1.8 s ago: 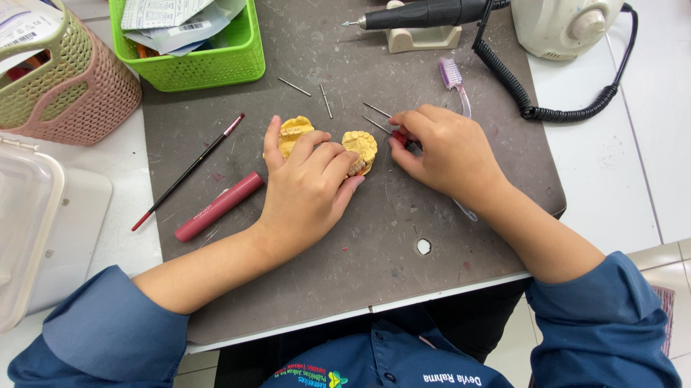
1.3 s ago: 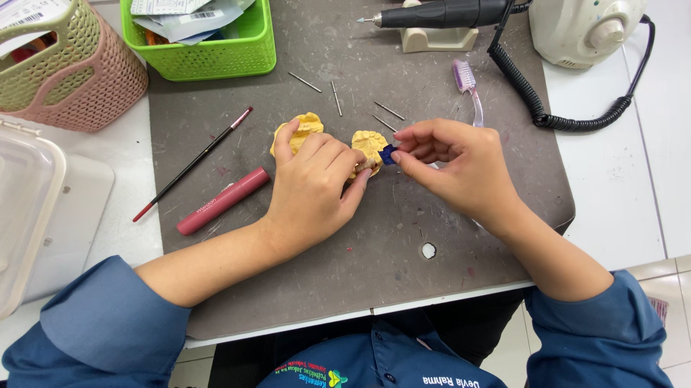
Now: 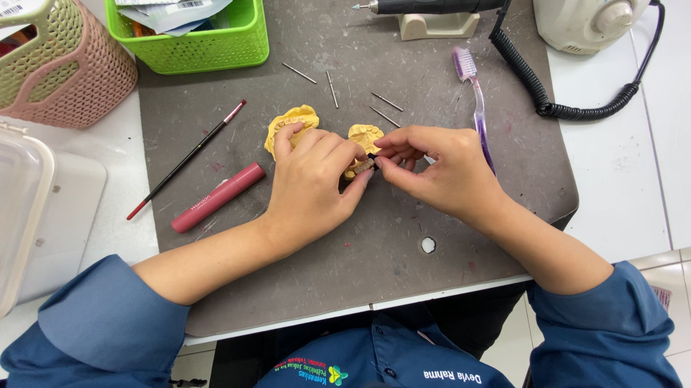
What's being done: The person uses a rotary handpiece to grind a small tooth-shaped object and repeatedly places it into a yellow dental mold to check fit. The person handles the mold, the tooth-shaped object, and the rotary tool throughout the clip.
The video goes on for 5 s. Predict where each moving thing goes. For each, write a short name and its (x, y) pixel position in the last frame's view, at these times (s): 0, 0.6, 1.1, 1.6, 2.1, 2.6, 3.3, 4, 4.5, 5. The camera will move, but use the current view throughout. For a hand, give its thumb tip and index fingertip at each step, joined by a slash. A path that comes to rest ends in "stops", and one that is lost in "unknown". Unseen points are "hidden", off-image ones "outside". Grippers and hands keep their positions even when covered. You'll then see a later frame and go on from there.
small dark blue articulating paper: (373, 160) (372, 159) (374, 163) (386, 170) (377, 160) (376, 158) (374, 157) (374, 162) (377, 157) (371, 159)
left hand: (366, 175)/(359, 159) (365, 172)/(360, 164) (365, 175)/(359, 169) (366, 177)/(360, 173) (368, 176)/(361, 174) (366, 178)/(356, 171) stops
right hand: (383, 163)/(380, 143) (382, 163)/(381, 143) (386, 176)/(391, 160) (397, 179)/(401, 171) (386, 171)/(393, 166) (384, 169)/(391, 161) (382, 168)/(389, 162) (381, 173)/(391, 168) (384, 168)/(395, 163) (380, 168)/(385, 164)

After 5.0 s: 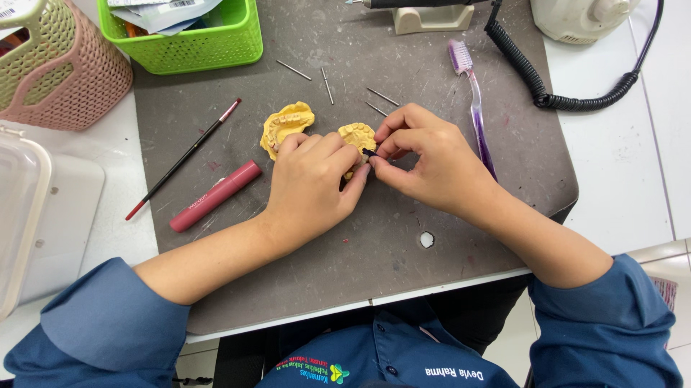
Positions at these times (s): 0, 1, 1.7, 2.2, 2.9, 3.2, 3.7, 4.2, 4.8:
small yellow dental mold: (356, 139) (360, 142) (357, 144) (358, 145) (357, 146) (358, 146) (364, 150) (389, 175) (388, 165)
small dark blue articulating paper: (369, 153) (376, 152) (375, 152) (376, 152) (373, 156) (372, 156) (401, 141) hidden hidden
small tooth-shaped dental piece: hidden hidden (363, 163) (363, 164) (359, 166) (361, 166) (369, 169) (378, 172) (386, 194)
left hand: (366, 170)/(353, 168) (370, 169)/(354, 170) (368, 171)/(354, 169) (369, 172)/(353, 171) (368, 172)/(352, 170) (369, 173)/(353, 169) (364, 170)/(355, 166) (372, 176)/(387, 164) (376, 200)/(381, 191)
right hand: (379, 163)/(383, 158) (386, 161)/(392, 157) (384, 161)/(390, 157) (383, 162)/(390, 157) (378, 167)/(386, 162) (378, 166)/(383, 161) (413, 151)/(414, 141) (436, 101)/(444, 96) outside/(563, 21)

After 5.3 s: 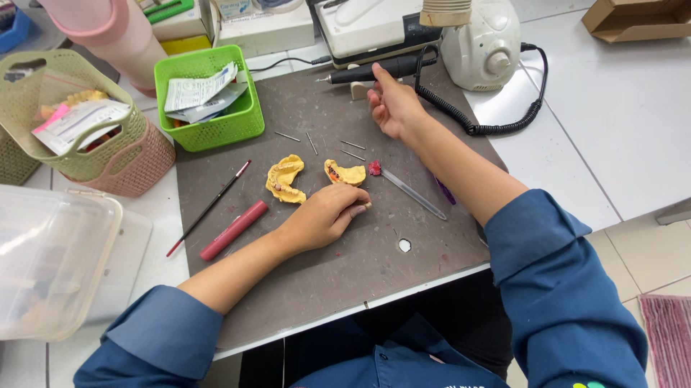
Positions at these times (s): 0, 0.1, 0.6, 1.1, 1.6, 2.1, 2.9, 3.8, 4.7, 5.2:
small tooth-shaped dental piece: (368, 204) (369, 204) (371, 189) (369, 186) (368, 191) (369, 199) (363, 203) (388, 232) (393, 257) (390, 258)
black rotary handpiece: (378, 70) (381, 70) (432, 56) (549, 35) (544, 55) (553, 51) (553, 57) (500, 251) (463, 303) (461, 305)
left hand: (362, 211)/(363, 201) (362, 210)/(364, 201) (367, 195)/(367, 187) (364, 192)/(364, 186) (363, 198)/(363, 192) (363, 206)/(364, 197) (357, 211)/(359, 202) (382, 238)/(393, 230) (386, 263)/(396, 253) (383, 264)/(390, 252)
right hand: (370, 53)/(366, 78) (369, 50)/(363, 74) (427, 20)/(417, 45) (542, 10)/(527, 17) (537, 38)/(523, 41) (546, 32)/(537, 31) (510, 51)/(520, 57) (438, 231)/(456, 218) (406, 273)/(421, 261) (401, 278)/(415, 263)

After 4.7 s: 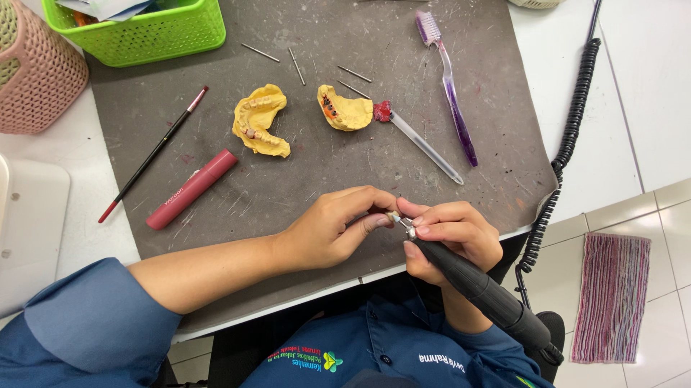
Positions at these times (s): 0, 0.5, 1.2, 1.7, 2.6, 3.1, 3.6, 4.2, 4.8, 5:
small tooth-shaped dental piece: (392, 217) (388, 217) (384, 212) stops
left hand: (384, 223)/(396, 211) (379, 223)/(388, 209) (376, 219)/(381, 205) (375, 219)/(380, 205) (378, 220)/(375, 206) (371, 215)/(372, 203) (370, 211)/(370, 201) (377, 218)/(370, 207) stops
right hand: (405, 236)/(426, 225) (400, 241)/(419, 227) (399, 236)/(418, 224) (398, 234)/(416, 221) (398, 233)/(413, 223) (395, 236)/(409, 226) (396, 232)/(411, 223) stops

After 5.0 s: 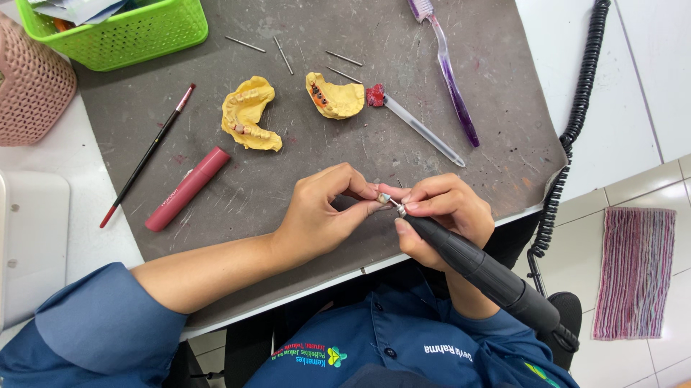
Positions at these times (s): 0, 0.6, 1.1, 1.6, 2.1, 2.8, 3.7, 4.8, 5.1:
left hand: (374, 203)/(365, 196) (378, 205)/(367, 197) (379, 204)/(368, 196) (376, 196)/(379, 183) (377, 198)/(378, 186) (379, 200)/(377, 189) (378, 196)/(379, 182) (374, 190)/(384, 177) (376, 192)/(384, 180)

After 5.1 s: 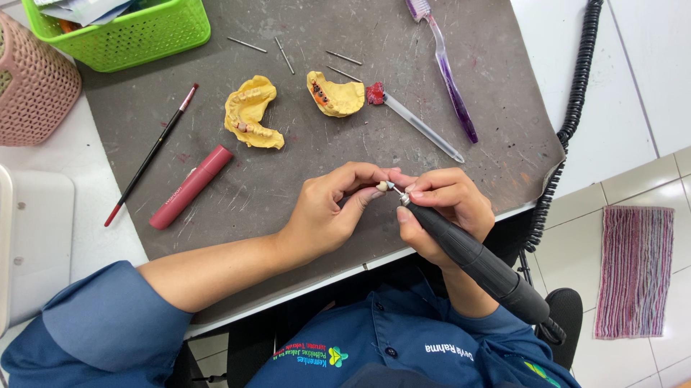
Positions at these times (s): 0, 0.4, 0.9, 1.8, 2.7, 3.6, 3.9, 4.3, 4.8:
black rotary handpiece: (475, 260) (474, 257) (472, 258) (475, 256) (467, 262) (464, 262) (467, 256) (463, 257) (460, 256)

